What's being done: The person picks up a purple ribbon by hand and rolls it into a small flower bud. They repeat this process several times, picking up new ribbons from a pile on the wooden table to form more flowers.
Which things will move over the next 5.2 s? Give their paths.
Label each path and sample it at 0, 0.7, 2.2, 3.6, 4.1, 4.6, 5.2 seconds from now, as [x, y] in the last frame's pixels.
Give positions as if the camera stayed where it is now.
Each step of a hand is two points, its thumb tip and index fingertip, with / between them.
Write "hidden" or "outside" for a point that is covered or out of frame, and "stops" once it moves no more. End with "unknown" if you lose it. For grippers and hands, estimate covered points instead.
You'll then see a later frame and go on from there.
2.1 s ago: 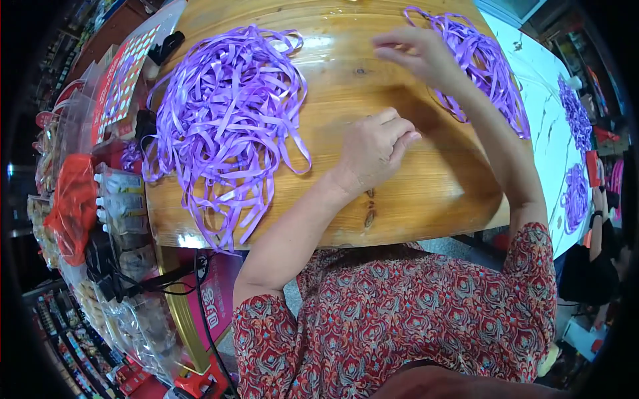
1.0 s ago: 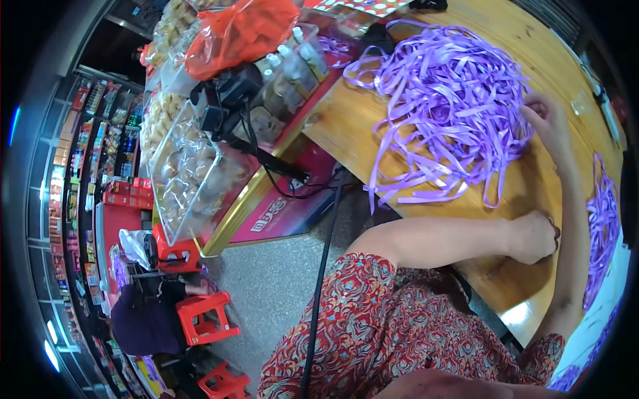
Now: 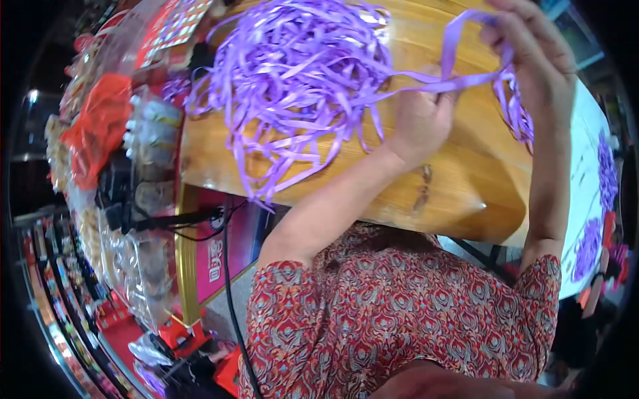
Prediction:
purple satin ribbon strand: [454, 84] [478, 98] [476, 95] [452, 146] [452, 143] [459, 143] [456, 154]
left hand: [459, 93]/[457, 89] [468, 104]/[468, 83] [448, 89]/[450, 58] [441, 111]/[443, 114] [443, 114]/[444, 109] [465, 117]/[466, 110] [472, 116]/[471, 106]
right hand: [501, 19]/[487, 4] [503, 111]/[496, 86] [510, 128]/[508, 109] [475, 141]/[479, 134] [483, 142]/[485, 129] [488, 140]/[479, 132] [487, 131]/[481, 113]

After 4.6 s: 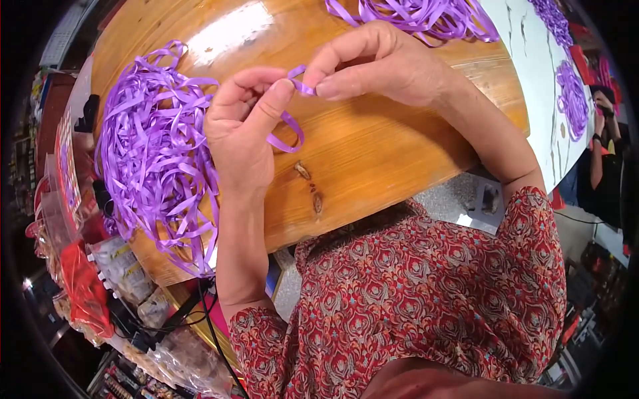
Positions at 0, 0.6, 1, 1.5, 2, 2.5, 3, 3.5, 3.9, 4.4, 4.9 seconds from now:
purple satin ribbon strand: [294, 124] [298, 139] [298, 140] [293, 139] [295, 143] [293, 153] [298, 144] stops
left hand: [285, 86]/[282, 76] [289, 80]/[283, 68] [292, 79]/[288, 68] [288, 81]/[285, 75] [296, 89]/[297, 82] [311, 100]/[313, 94] [307, 89]/[303, 87] [301, 88]/[298, 82] [289, 90]/[288, 79] [286, 94]/[284, 81] [293, 95]/[291, 85]
right hand: [325, 90]/[310, 91] [315, 81]/[290, 71] [313, 75]/[290, 68] [311, 79]/[304, 61] [325, 96]/[296, 83] [334, 83]/[305, 77] [326, 76]/[326, 64] [321, 74]/[314, 76] [313, 77]/[305, 75] [322, 88]/[311, 75] [330, 83]/[318, 68]

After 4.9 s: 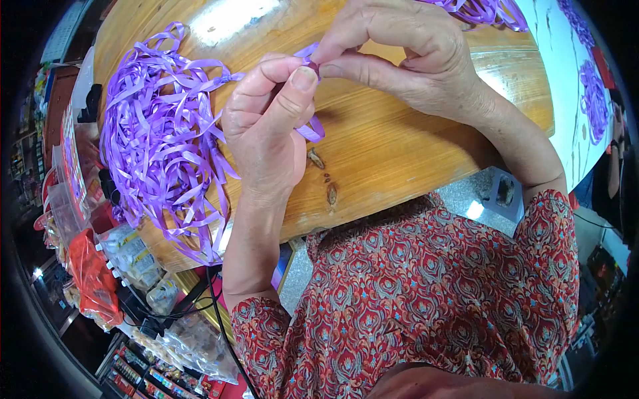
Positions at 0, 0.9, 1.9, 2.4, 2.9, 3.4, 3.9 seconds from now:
purple satin ribbon strand: [313, 129] [314, 137] [314, 121] [307, 133] [243, 172] [303, 53] [267, 68]
left hand: [307, 76]/[305, 65] [320, 80]/[315, 58] [307, 67]/[306, 61] [285, 74]/[289, 57] [33, 175]/[27, 144] [114, 158]/[115, 150] [120, 197]/[117, 196]
right hand: [351, 64]/[338, 46] [349, 46]/[342, 41] [377, 48]/[359, 26] [341, 76]/[312, 43] [344, 170]/[320, 165] [404, 33]/[380, 20] [407, 4]/outside

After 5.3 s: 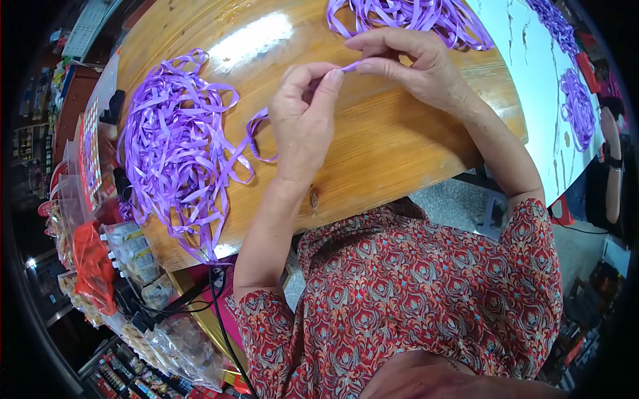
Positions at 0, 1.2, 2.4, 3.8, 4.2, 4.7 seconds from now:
purple satin ribbon strand: [255, 125] [261, 133] [266, 123] [277, 126] [272, 133] [279, 128]
left hand: [337, 72]/[339, 70] [324, 76]/[325, 72] [347, 78]/[342, 68] [354, 92]/[354, 85] [358, 87]/[355, 82] [355, 85]/[352, 78]
right hand: [370, 62]/[354, 46] [378, 77]/[363, 60] [371, 75]/[357, 63] [376, 75]/[365, 71] [387, 75]/[387, 60] [380, 82]/[383, 75]

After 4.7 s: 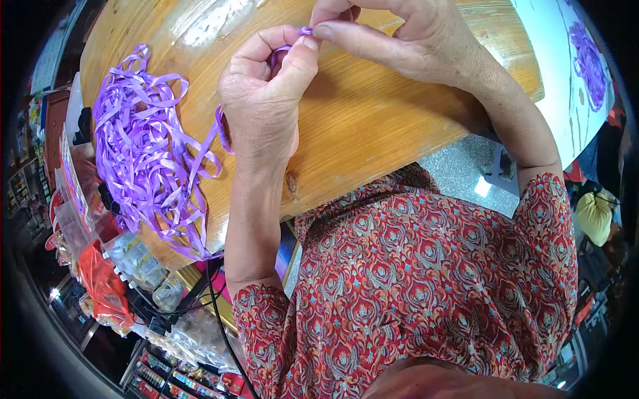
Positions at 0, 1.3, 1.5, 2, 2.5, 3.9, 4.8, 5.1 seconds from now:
purple satin ribbon strand: [219, 122] [212, 132] [211, 129] [215, 129] [211, 134] [301, 46] [246, 53] [247, 70]
left hand: [312, 41]/[308, 32] [285, 51]/[292, 31] [294, 51]/[293, 38] [297, 49]/[304, 32] [303, 48]/[302, 37] [270, 52]/[279, 47] [234, 89]/[228, 75] [219, 115]/[215, 105]
right hand: [339, 32]/[343, 21] [331, 41]/[317, 28] [337, 47]/[320, 29] [345, 47]/[336, 36] [339, 17]/[330, 8] [346, 45]/[322, 4] unknown

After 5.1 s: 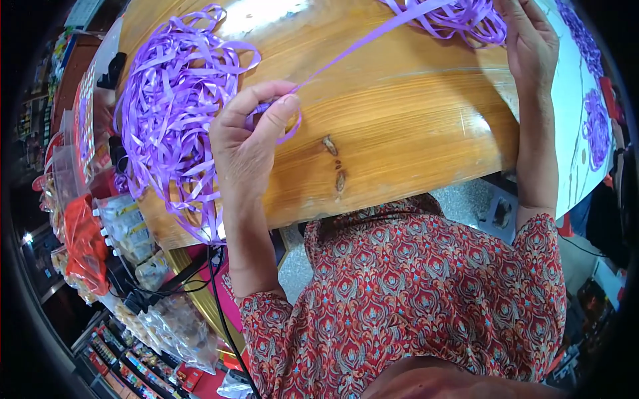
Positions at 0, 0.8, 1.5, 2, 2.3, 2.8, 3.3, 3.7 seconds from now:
purple satin ribbon strand: [324, 68] [320, 124] [341, 82] [336, 77] [321, 87] [291, 72] [330, 133] [337, 147]
left hand: [291, 98]/[289, 88] [332, 125]/[334, 101] [211, 165]/[205, 158] [166, 196]/[162, 192] [154, 218]/[152, 212] [139, 204]/[139, 188] [169, 171]/[183, 157] [263, 140]/[253, 120]
right hand: [508, 2]/outside [360, 123]/[331, 103] [488, 48]/[485, 36] [541, 43]/[538, 28] [554, 40]/[551, 26] [550, 27]/[542, 12] [536, 10]/outside [392, 52]/[363, 20]

